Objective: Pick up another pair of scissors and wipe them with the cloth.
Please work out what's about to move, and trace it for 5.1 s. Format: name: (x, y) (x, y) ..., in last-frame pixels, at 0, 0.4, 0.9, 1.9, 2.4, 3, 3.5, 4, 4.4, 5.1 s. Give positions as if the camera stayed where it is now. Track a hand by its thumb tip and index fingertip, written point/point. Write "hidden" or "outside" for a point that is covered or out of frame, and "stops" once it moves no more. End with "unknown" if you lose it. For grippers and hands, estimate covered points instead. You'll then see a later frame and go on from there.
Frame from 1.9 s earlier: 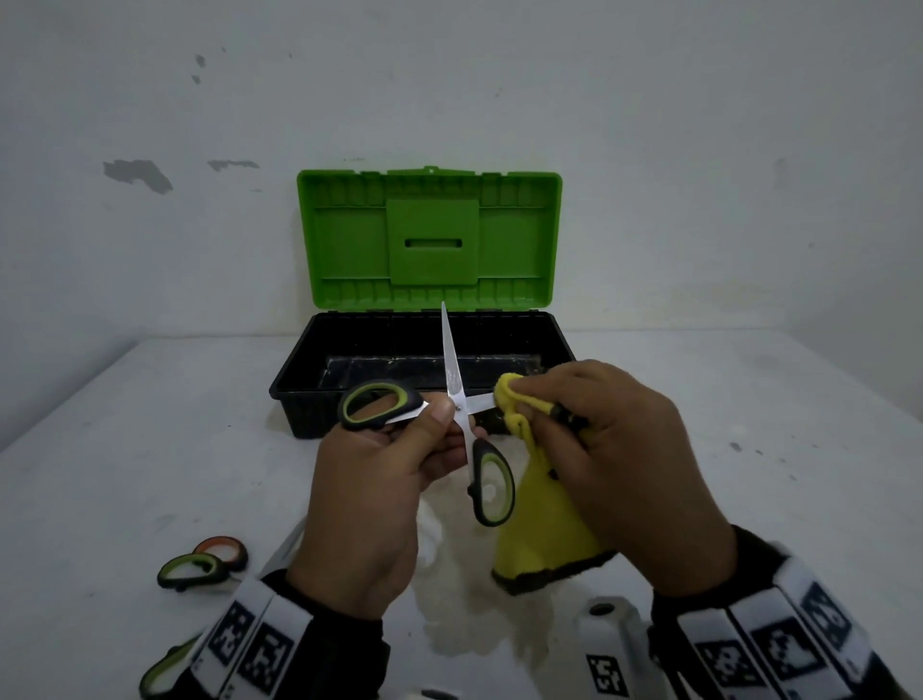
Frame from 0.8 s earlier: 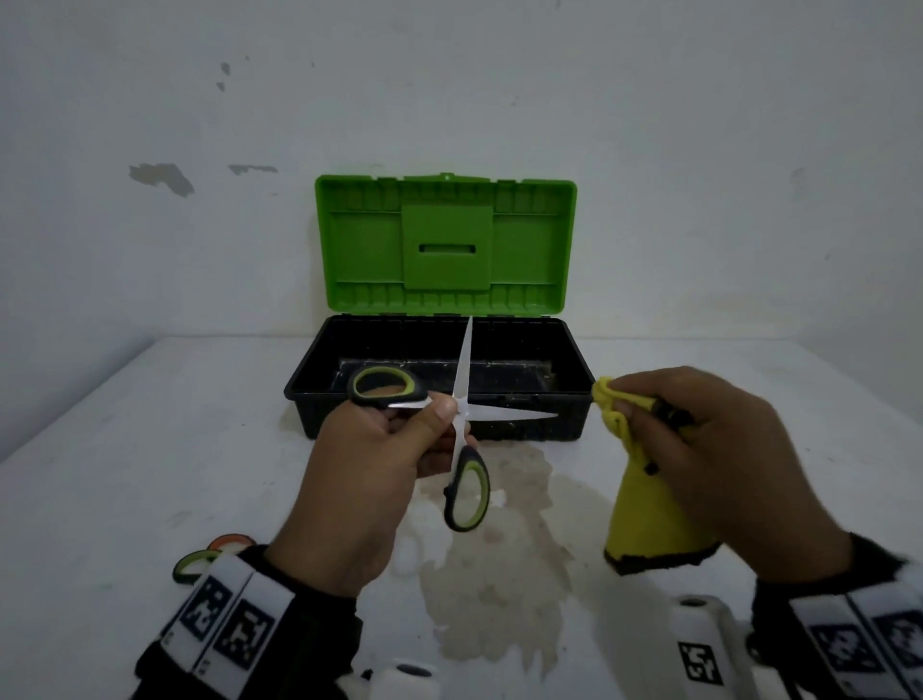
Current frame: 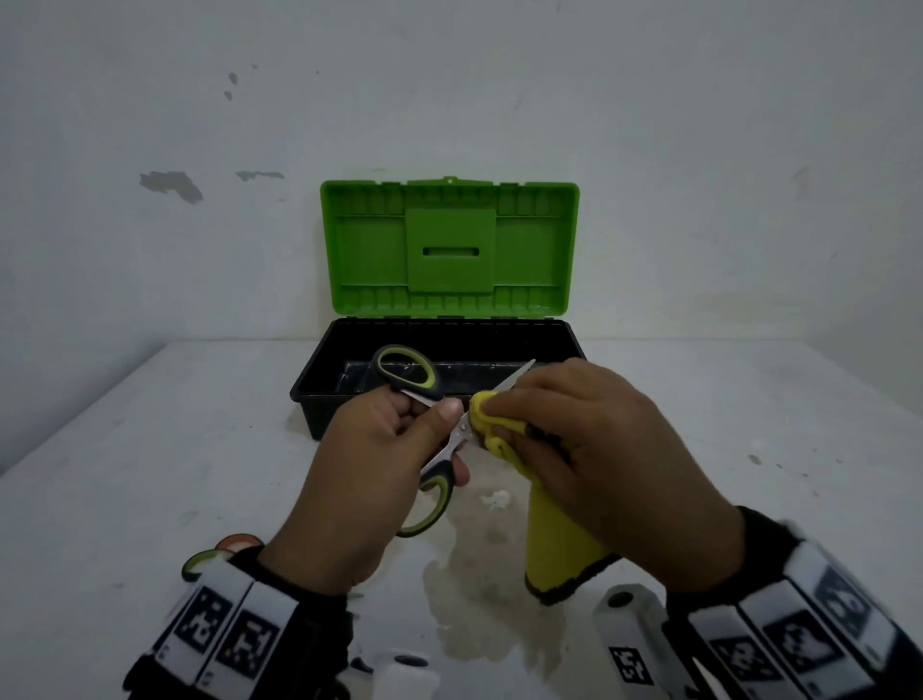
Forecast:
scissors with green and black handles: (460, 430) (463, 434) (459, 440) (458, 443) (457, 448) (457, 453) (455, 456) (446, 461) (457, 457) (459, 457)
yellow cloth with dark trim: (551, 512) (552, 509) (538, 523) (541, 523) (588, 480) (548, 519) (531, 522) (604, 474) (543, 508) (537, 503)
left hand: (452, 399)/(463, 433) (452, 405)/(455, 442) (449, 412)/(447, 449) (451, 413)/(456, 448) (449, 418)/(455, 459) (450, 424)/(463, 462) (451, 427)/(460, 465) (440, 432)/(444, 469) (453, 431)/(453, 458) (450, 428)/(452, 456)
right hand: (508, 427)/(486, 403) (520, 410)/(499, 389) (512, 425)/(490, 404) (526, 422)/(501, 398) (560, 400)/(540, 378) (525, 431)/(506, 414) (502, 453)/(484, 435) (589, 391)/(576, 367) (518, 413)/(490, 395) (516, 412)/(491, 392)

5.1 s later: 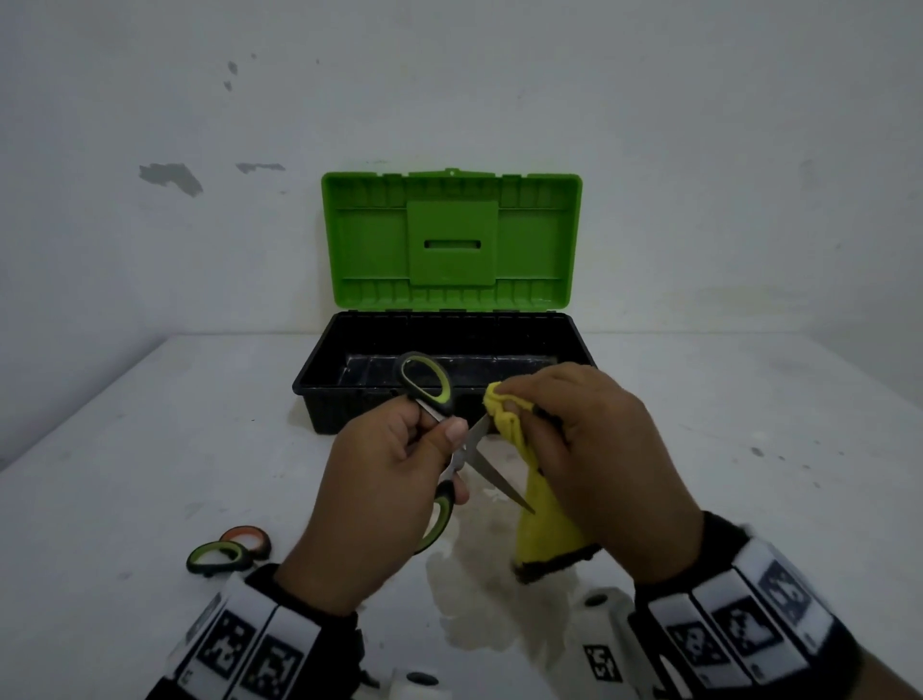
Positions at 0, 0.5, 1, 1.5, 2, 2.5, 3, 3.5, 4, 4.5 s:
scissors with green and black handles: (463, 449) (458, 456) (458, 456) (473, 430) (483, 419) (492, 411) (492, 407) (461, 433) (491, 459) (488, 444)
yellow cloth with dark trim: (541, 494) (594, 469) (591, 469) (523, 451) (504, 490) (507, 492) (541, 520) (631, 473) (563, 492) (558, 457)
left hand: (454, 419)/(456, 448) (450, 428)/(452, 459) (444, 423)/(459, 460) (465, 398)/(463, 443) (475, 393)/(471, 435) (482, 379)/(473, 428) (478, 373)/(482, 415) (458, 395)/(446, 435) (499, 427)/(474, 455) (493, 411)/(471, 439)
right hand: (520, 404)/(495, 384) (566, 374)/(546, 354) (569, 382)/(549, 360) (557, 384)/(550, 394) (504, 428)/(513, 410) (498, 415)/(515, 455) (538, 443)/(562, 493) (647, 404)/(631, 430) (544, 416)/(514, 420) (536, 389)/(515, 365)

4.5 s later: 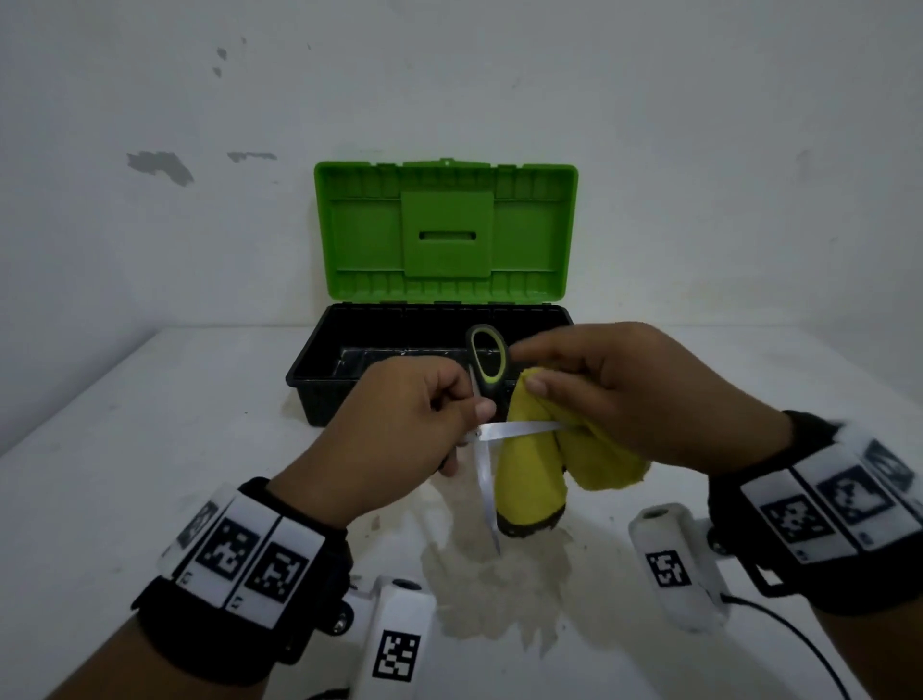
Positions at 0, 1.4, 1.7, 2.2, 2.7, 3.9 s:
scissors with green and black handles: (482, 434) (479, 434) (442, 423) (428, 374) (482, 362) (475, 378)
yellow cloth with dark trim: (551, 447) (549, 482) (604, 479) (644, 506) hidden (660, 503)
left hand: (486, 402)/(464, 430) (489, 401)/(470, 426) (445, 391)/(428, 421) (408, 347)/(418, 375) (460, 343)/(474, 360) (447, 400)/(458, 420)
right hand: (530, 379)/(509, 356) (511, 436)/(521, 453) (569, 426)/(589, 455) (604, 461)/(617, 479) (510, 408)/(501, 449) (485, 413)/(464, 442)

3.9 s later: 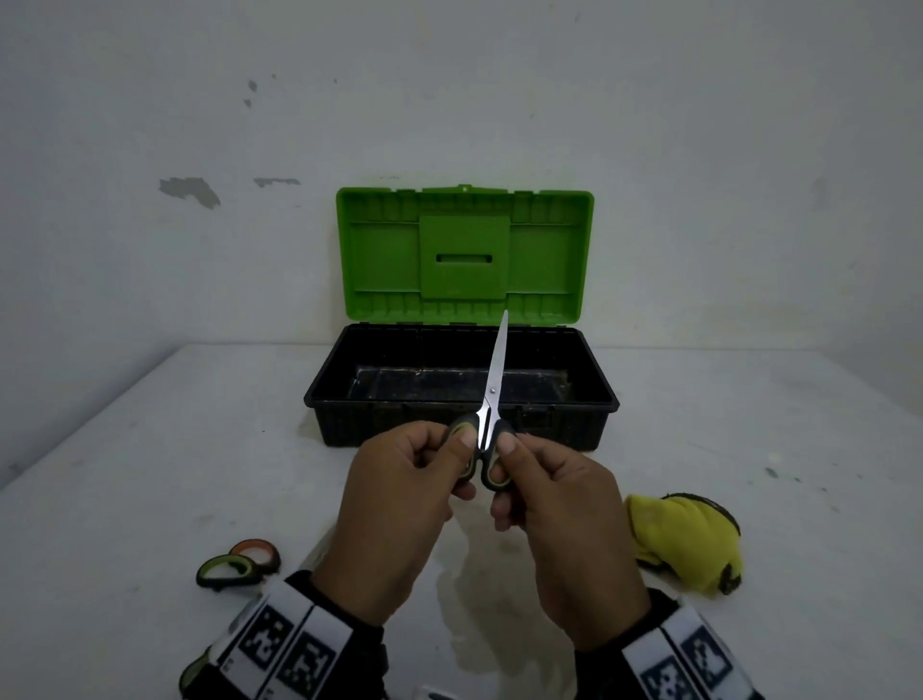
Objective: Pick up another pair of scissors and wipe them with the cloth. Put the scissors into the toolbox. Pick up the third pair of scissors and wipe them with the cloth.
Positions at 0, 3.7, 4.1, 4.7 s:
scissors with green and black handles: (490, 400) (400, 378) stops

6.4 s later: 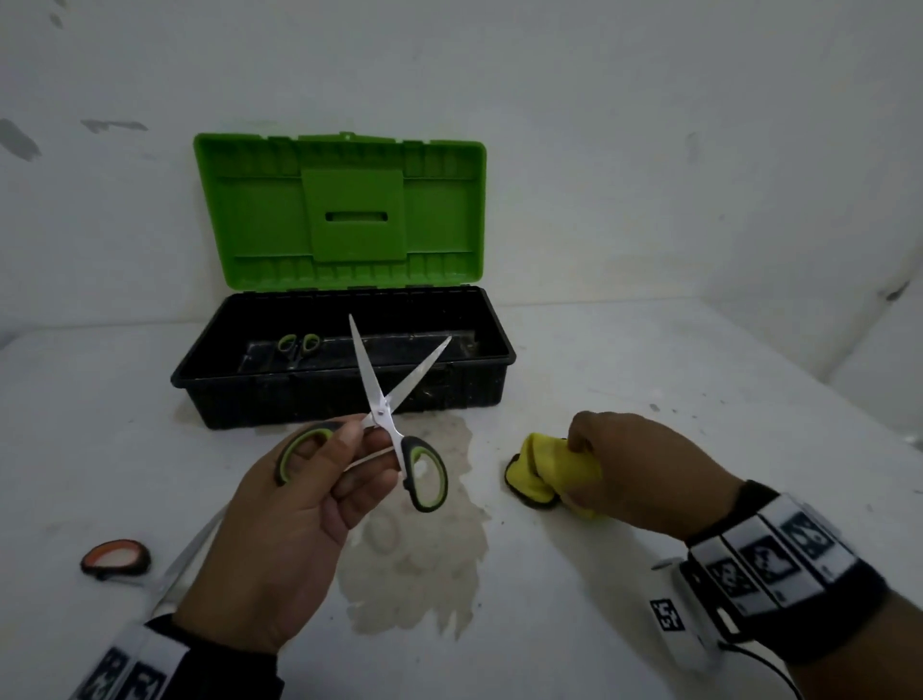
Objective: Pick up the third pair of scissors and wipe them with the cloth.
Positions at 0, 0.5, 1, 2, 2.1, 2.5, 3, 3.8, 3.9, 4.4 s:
scissors with green and black handles: (382, 413) (382, 401) (389, 402) (351, 407) (348, 402) (352, 400) (350, 409) (339, 408) (339, 411) (352, 416)
yellow cloth with dark trim: (555, 471) (564, 462) (473, 440) (452, 437) (427, 429) (464, 438) (460, 427) (451, 436) (434, 442) (481, 421)
left hand: (349, 432)/(374, 424) (352, 426)/(378, 416) (357, 423)/(386, 408) (325, 420)/(353, 414) (323, 419)/(355, 413) (308, 418)/(349, 405) (309, 431)/(344, 422) (303, 432)/(334, 414) (291, 438)/(331, 422) (307, 435)/(345, 427)
right hand: (565, 475)/(573, 452) (566, 394)/(599, 416) (427, 406)/(443, 394) (400, 402)/(381, 364) (382, 411)/(368, 385) (427, 395)/(410, 373) (424, 375)/(413, 361) (423, 374)/(416, 360) (408, 388)/(402, 368) (456, 363)/(439, 350)

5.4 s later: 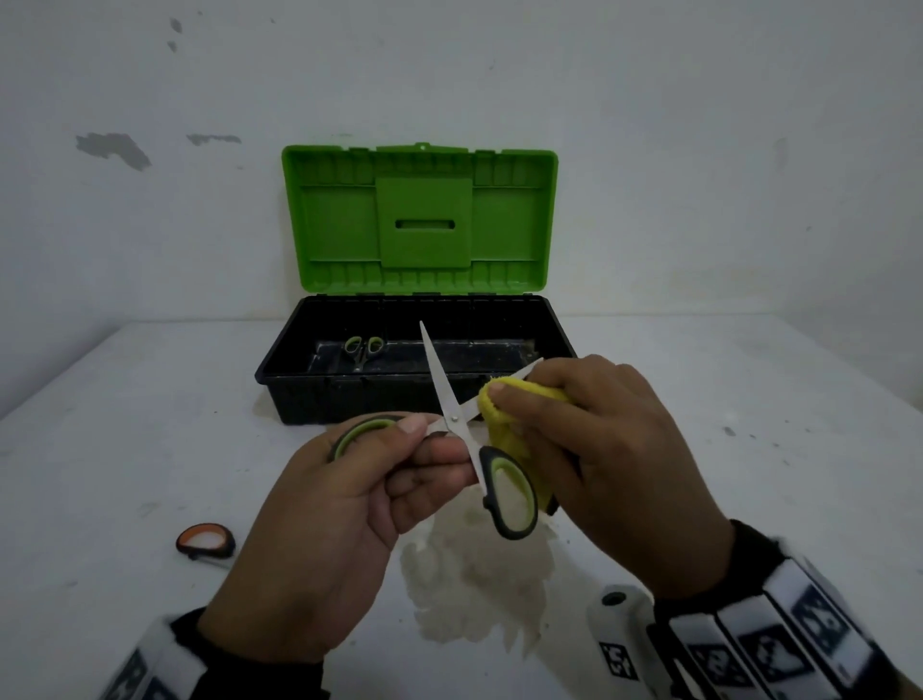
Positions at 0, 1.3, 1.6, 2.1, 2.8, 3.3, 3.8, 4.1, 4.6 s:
scissors with green and black handles: (454, 419) (471, 431) (463, 437) (453, 440) (460, 460) (427, 441) (425, 465) (431, 476) (436, 483)
yellow cloth with dark trim: (512, 436) (534, 471) (579, 442) (557, 469) (505, 451) (489, 467) (485, 529) (486, 537) (503, 481)
left hand: (411, 424)/(444, 424) (432, 445)/(461, 436) (424, 449)/(453, 441) (416, 443)/(448, 443) (434, 450)/(457, 465) (389, 364)/(434, 418) (420, 384)/(439, 446) (430, 392)/(435, 460) (434, 396)/(454, 472)
right hand: (523, 410)/(502, 383) (539, 414)/(509, 391) (583, 384)/(554, 366) (552, 412)/(524, 394) (511, 454)/(484, 424) (477, 433)/(462, 396) (458, 457)/(455, 434) (466, 462)/(456, 440) (499, 425)/(488, 414)

